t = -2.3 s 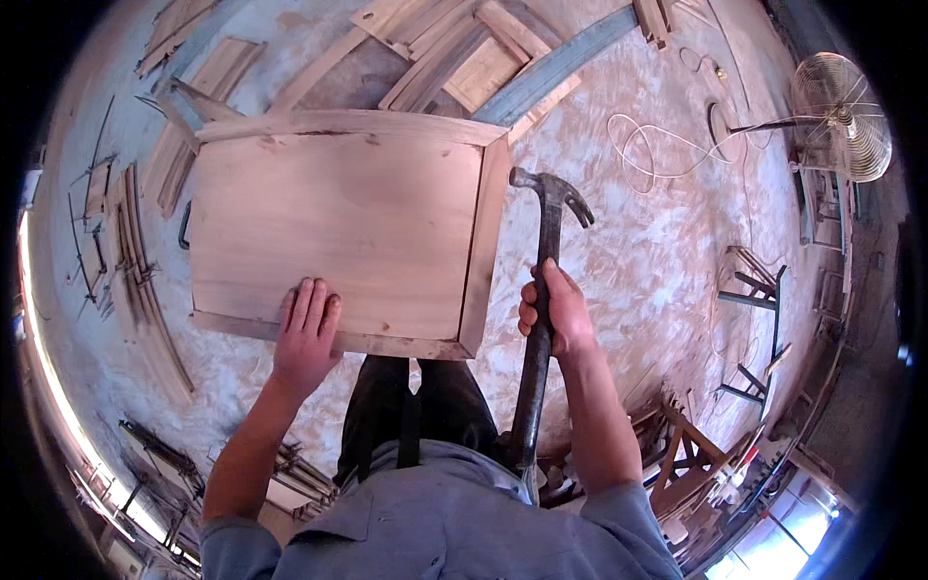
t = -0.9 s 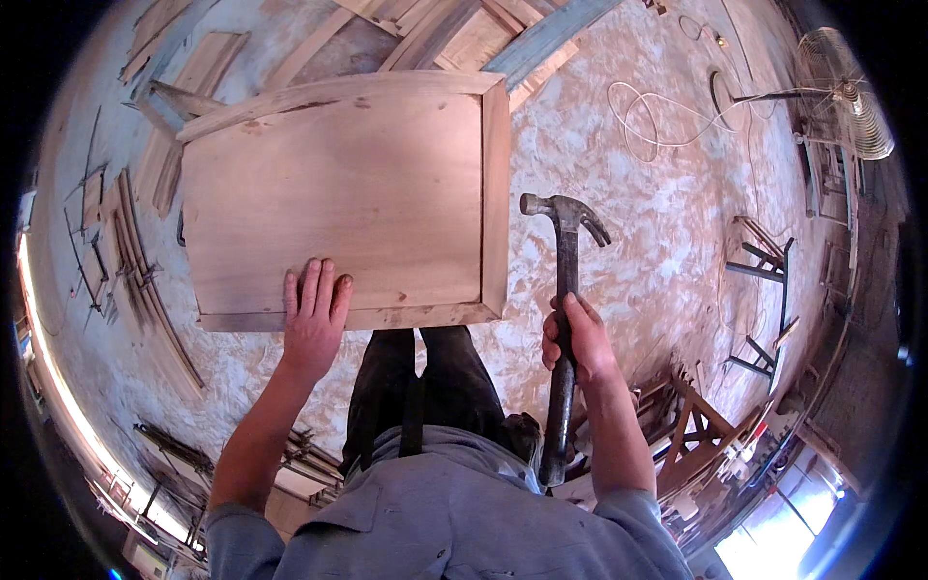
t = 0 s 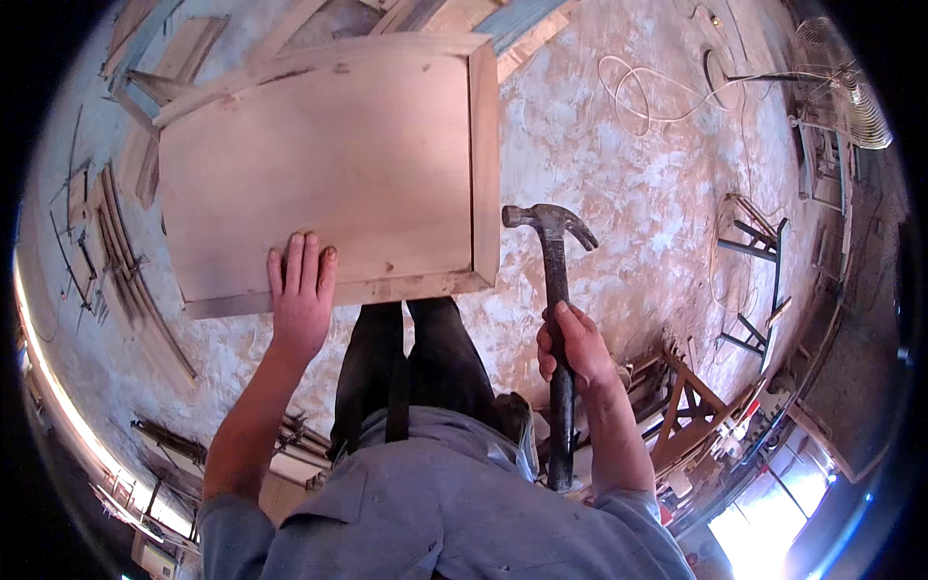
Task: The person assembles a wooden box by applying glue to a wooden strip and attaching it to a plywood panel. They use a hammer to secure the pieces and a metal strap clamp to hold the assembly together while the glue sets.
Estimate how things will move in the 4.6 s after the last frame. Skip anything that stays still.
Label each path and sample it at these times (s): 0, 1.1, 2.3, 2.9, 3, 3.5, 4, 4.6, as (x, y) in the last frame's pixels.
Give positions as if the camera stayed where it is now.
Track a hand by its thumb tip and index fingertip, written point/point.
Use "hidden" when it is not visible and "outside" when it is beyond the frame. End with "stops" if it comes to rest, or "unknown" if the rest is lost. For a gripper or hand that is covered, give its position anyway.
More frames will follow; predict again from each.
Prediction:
claw hammer: (558, 322) (588, 314) (436, 455) (484, 549) (482, 550) (473, 542) (495, 546) hidden
left hand: (322, 284)/(326, 253) (336, 285)/(334, 249) (257, 337)/(256, 325) (530, 397)/(540, 376) (530, 397)/(539, 377) (475, 379)/(481, 359) (538, 423)/(542, 412) (439, 505)/(435, 500)
right hand: (559, 302)/(548, 319) (587, 279)/(581, 302) (432, 480)/(427, 486) (472, 558)/(466, 554) (472, 559)/(465, 556) (483, 551)/(478, 546) (345, 462)/(339, 454) (275, 360)/(277, 353)

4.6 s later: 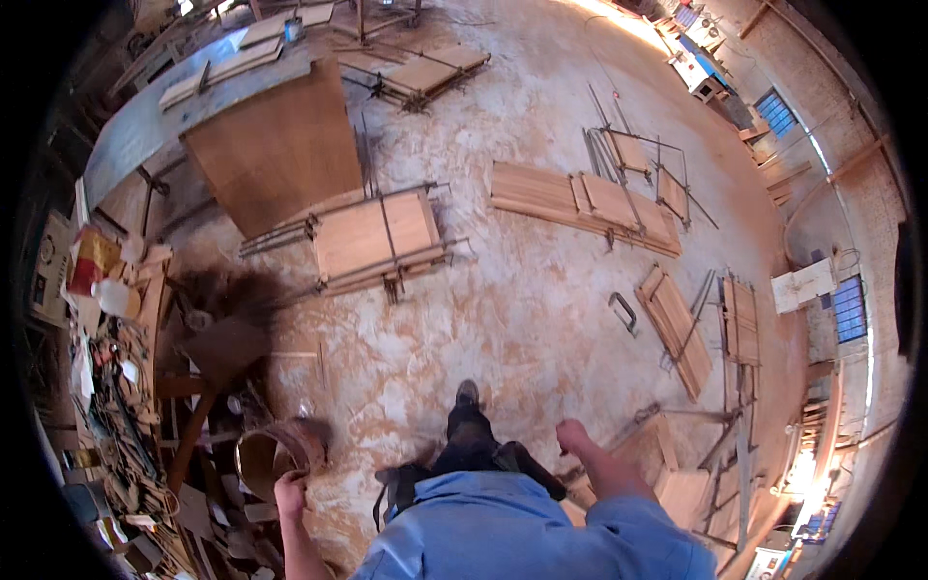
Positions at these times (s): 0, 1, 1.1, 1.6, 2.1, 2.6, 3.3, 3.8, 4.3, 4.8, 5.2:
left hand: (304, 481)/(307, 474) (442, 219)/(428, 221) (468, 180)/(455, 181) (451, 190)/(442, 197) (455, 84)/(446, 87) (452, 73)/(445, 77) (493, 30)/(488, 35) (496, 20)/(494, 25) outside outside outside
right hand: (555, 431)/(555, 432) (621, 326)/(619, 332) (620, 306)/(618, 311) (618, 183)/(620, 188) (594, 141)/(595, 144) (584, 108)/(585, 108) (581, 38)/(581, 38) (554, 8)/(555, 9) outside outside outside

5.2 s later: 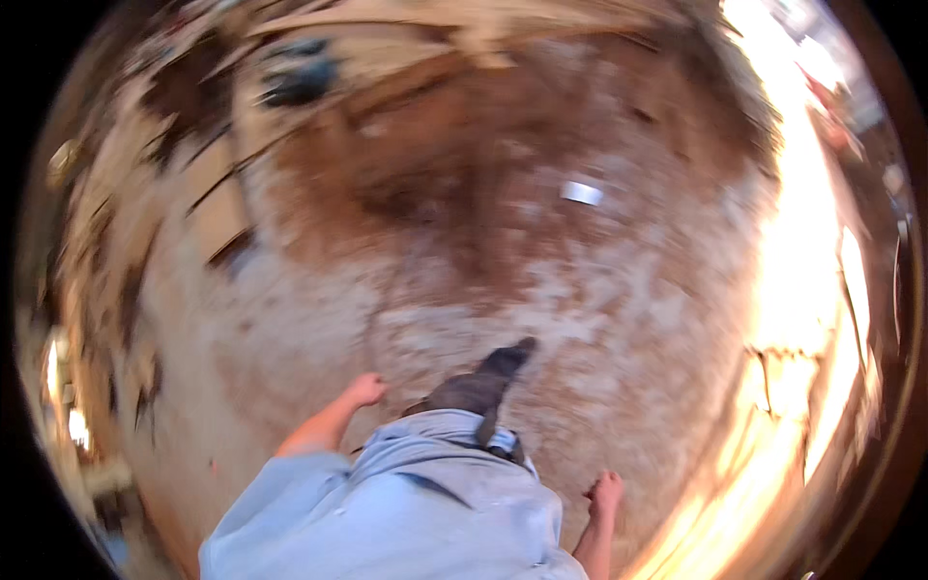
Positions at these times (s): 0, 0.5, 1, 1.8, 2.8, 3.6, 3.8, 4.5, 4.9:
pair of long metal bar clamps: hidden hidden hidden (748, 109) (748, 109) (748, 109) (748, 109) (758, 120) (791, 120)
left hand: (380, 390)/(376, 392) (591, 244)/(582, 237) (654, 228)/(644, 229) (731, 144)/(722, 143) (756, 151)/(755, 153) (787, 156)/(783, 157) (805, 174)/(801, 176) (803, 177)/(798, 179) (785, 117)/(784, 119)
right hand: (601, 471)/(599, 476) (654, 460)/(649, 466) (773, 311)/(769, 314) (791, 204)/(789, 207) (797, 157)/(796, 161) (790, 151)/(789, 151) (780, 144)/(777, 143) (771, 139)/(771, 141) (801, 138)/(800, 138)

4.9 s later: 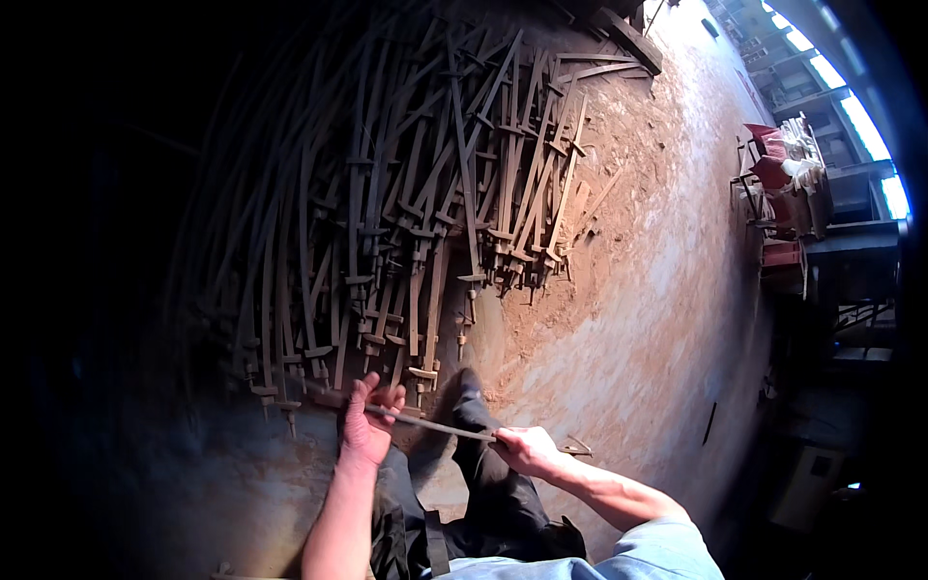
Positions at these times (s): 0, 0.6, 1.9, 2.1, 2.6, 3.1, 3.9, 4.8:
pair of long metal bar clamps: (380, 412) (318, 470) (427, 322) (430, 327) (432, 360) (410, 447) outside hidden
long metal bar clamp: hidden hidden hidden hidden (472, 168) (496, 144) (658, 284) (116, 323)
left hand: (356, 383)/(369, 379) (271, 423)/(282, 405) (454, 269)/(444, 294) (457, 303)/(448, 308) (446, 391)/(435, 405) (486, 537)/(484, 541) outside outside
right hand: (492, 445)/(499, 438) (481, 283)/(479, 271) (434, 352)/(434, 336) (434, 365)/(433, 355) (465, 202)/(465, 210) (481, 158)/(478, 172) (650, 217)/(633, 217) (153, 371)/(159, 368)

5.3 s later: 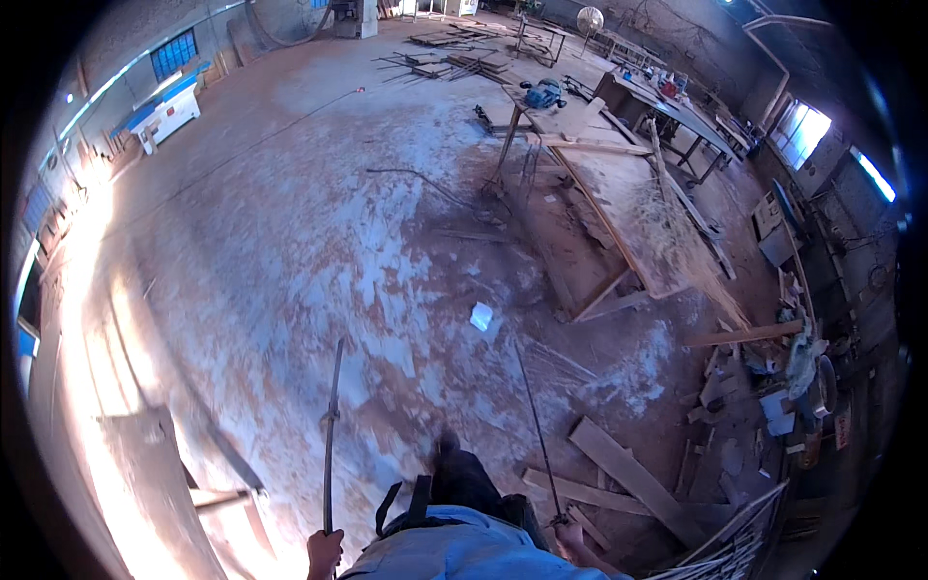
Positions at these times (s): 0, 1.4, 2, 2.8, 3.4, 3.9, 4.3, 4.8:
pair of long metal bar clamps: (328, 478) (328, 145) (379, 88) (448, 60) (496, 47) (516, 47) (523, 37) (525, 28)
long metal bar clamp: (541, 442) (464, 129) (483, 92) (525, 75) (558, 72) (579, 57) (584, 51) (582, 45)
left hand: (340, 533)/(337, 544) (321, 154)/(314, 160) (375, 90)/(369, 93) (446, 60)/(441, 62) (495, 47)/(492, 48) (517, 47)/(514, 49) (525, 37)/(522, 38) (528, 28)/(524, 30)
right hand: (551, 525)/(551, 529) (445, 152)/(444, 154) (458, 101)/(458, 103) (505, 74)/(504, 74) (543, 69)/(542, 70) (569, 57)/(567, 58) (574, 52)/(571, 54) (577, 47)/(576, 48)

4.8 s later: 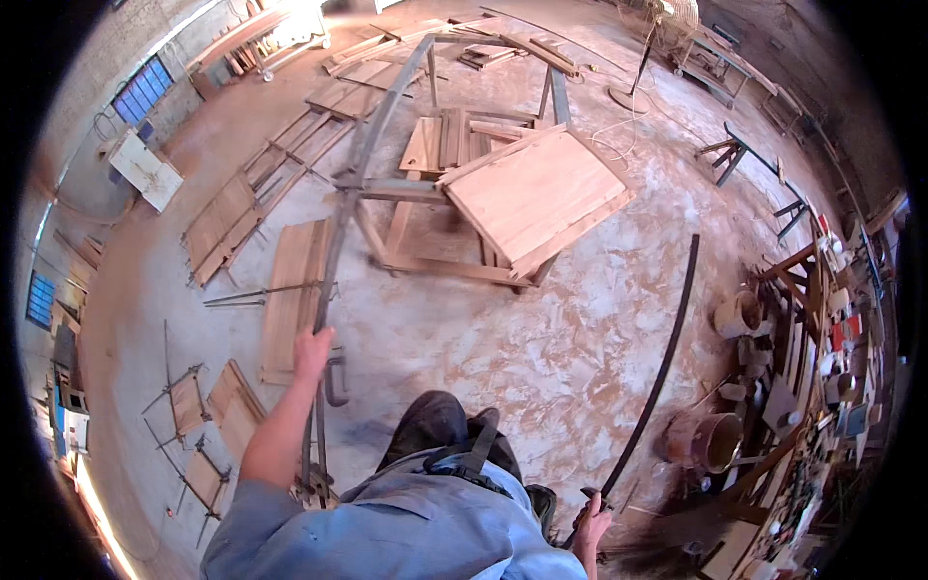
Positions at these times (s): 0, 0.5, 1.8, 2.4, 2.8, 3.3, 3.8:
pair of long metal bar clamps: (320, 319) (362, 196) (364, 184) hidden hidden hidden hidden
long metal bar clamp: (660, 384) (687, 235) (653, 232) (695, 173) (741, 195) (747, 218) hidden
left hand: (326, 330)/(318, 334) (372, 193)/(360, 203) (373, 182)/(359, 179) (687, 260)/(684, 274) (719, 218)/(728, 233) (751, 171)/(754, 182) (820, 213)/(812, 211)
right hand: (597, 494)/(585, 505) (643, 381)/(636, 386) (644, 333)/(635, 344) (703, 263)/(699, 271) (750, 244)/(749, 244) (776, 346)/(774, 346) (755, 527)/(751, 529)

